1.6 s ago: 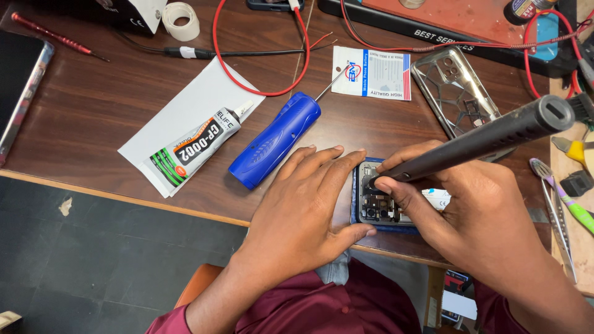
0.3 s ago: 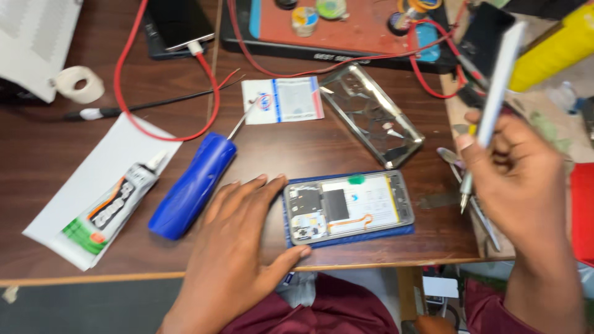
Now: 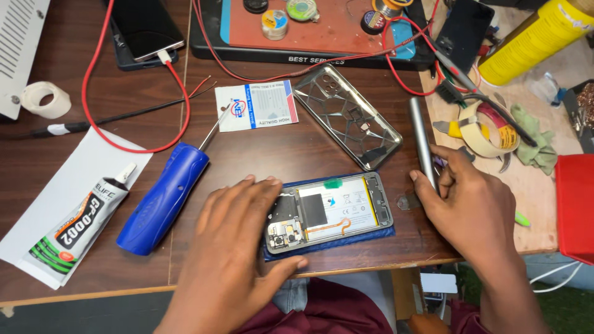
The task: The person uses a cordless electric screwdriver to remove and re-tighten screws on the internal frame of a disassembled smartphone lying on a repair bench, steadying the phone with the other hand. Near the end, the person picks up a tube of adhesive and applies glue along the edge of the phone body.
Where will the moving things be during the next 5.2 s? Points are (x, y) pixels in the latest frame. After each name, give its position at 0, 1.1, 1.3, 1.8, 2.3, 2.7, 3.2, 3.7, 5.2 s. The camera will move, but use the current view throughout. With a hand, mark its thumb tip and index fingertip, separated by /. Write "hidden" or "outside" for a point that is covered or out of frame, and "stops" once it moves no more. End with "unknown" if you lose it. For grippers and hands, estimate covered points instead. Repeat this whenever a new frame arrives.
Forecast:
silver electric screwdriver: (423, 148) (409, 147) stops
left hand: (303, 262)/(274, 183) (336, 253)/(325, 197) (334, 255)/(321, 205) (329, 251)/(306, 177) (329, 245)/(322, 219) (312, 217)/(317, 203) (234, 174)/(239, 175) (254, 219)/(254, 189) (89, 188)/(58, 161)
right hand: (416, 178)/(435, 153) (358, 248)/(363, 218) (360, 246)/(364, 217) (357, 242)/(363, 216) (355, 243)/(362, 216) (353, 243)/(361, 215) (351, 243)/(360, 217) (406, 208)/(409, 182) unknown

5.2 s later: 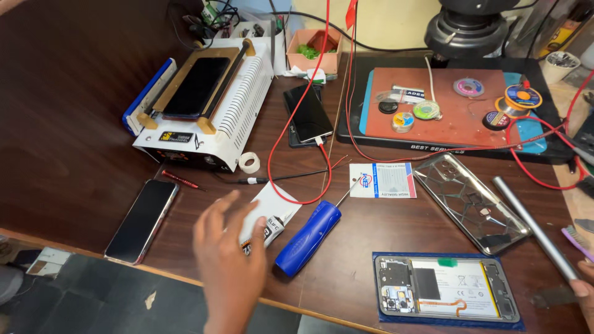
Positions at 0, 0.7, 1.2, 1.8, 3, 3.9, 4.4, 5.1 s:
adhesive tube: (265, 232) outside outside hidden outside outside outside outside
small white glue cap: hidden outside hidden hidden hidden (383, 243) stops
disassembled smartphone: (445, 289) (445, 289) (445, 289) (445, 289) (459, 291) (450, 299) stops
left hand: (268, 224)/(256, 204) outside outside outside/(420, 330) (447, 303)/(421, 246) outside/(439, 286) stops

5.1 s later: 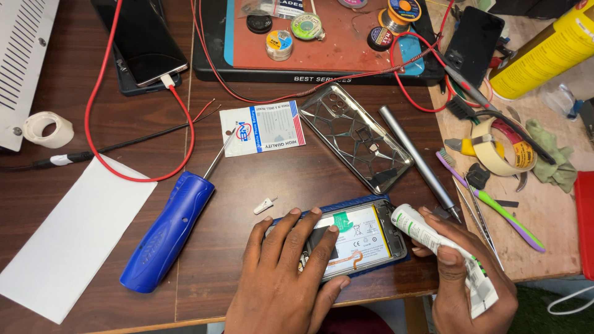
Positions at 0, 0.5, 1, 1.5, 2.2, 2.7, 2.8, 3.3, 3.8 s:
adhesive tube: (444, 252) (439, 252) (438, 247) (438, 245) (423, 241) (413, 238) (412, 238) (399, 235) (383, 234)
left hand: (346, 282)/(329, 231) (340, 292)/(322, 235) (343, 288)/(310, 219) (357, 268)/(350, 240) (362, 269)/(354, 239) (366, 267)/(356, 238) (366, 268)/(356, 238) (365, 269)/(360, 239) (368, 272)/(361, 249)
right hand: (445, 241)/(433, 219) (443, 239)/(431, 218) (439, 234)/(427, 214) (436, 230)/(422, 212) (423, 227)/(410, 209) (412, 227)/(399, 209) (410, 226)/(396, 209) (398, 222)/(385, 207) (382, 223)/(369, 206)

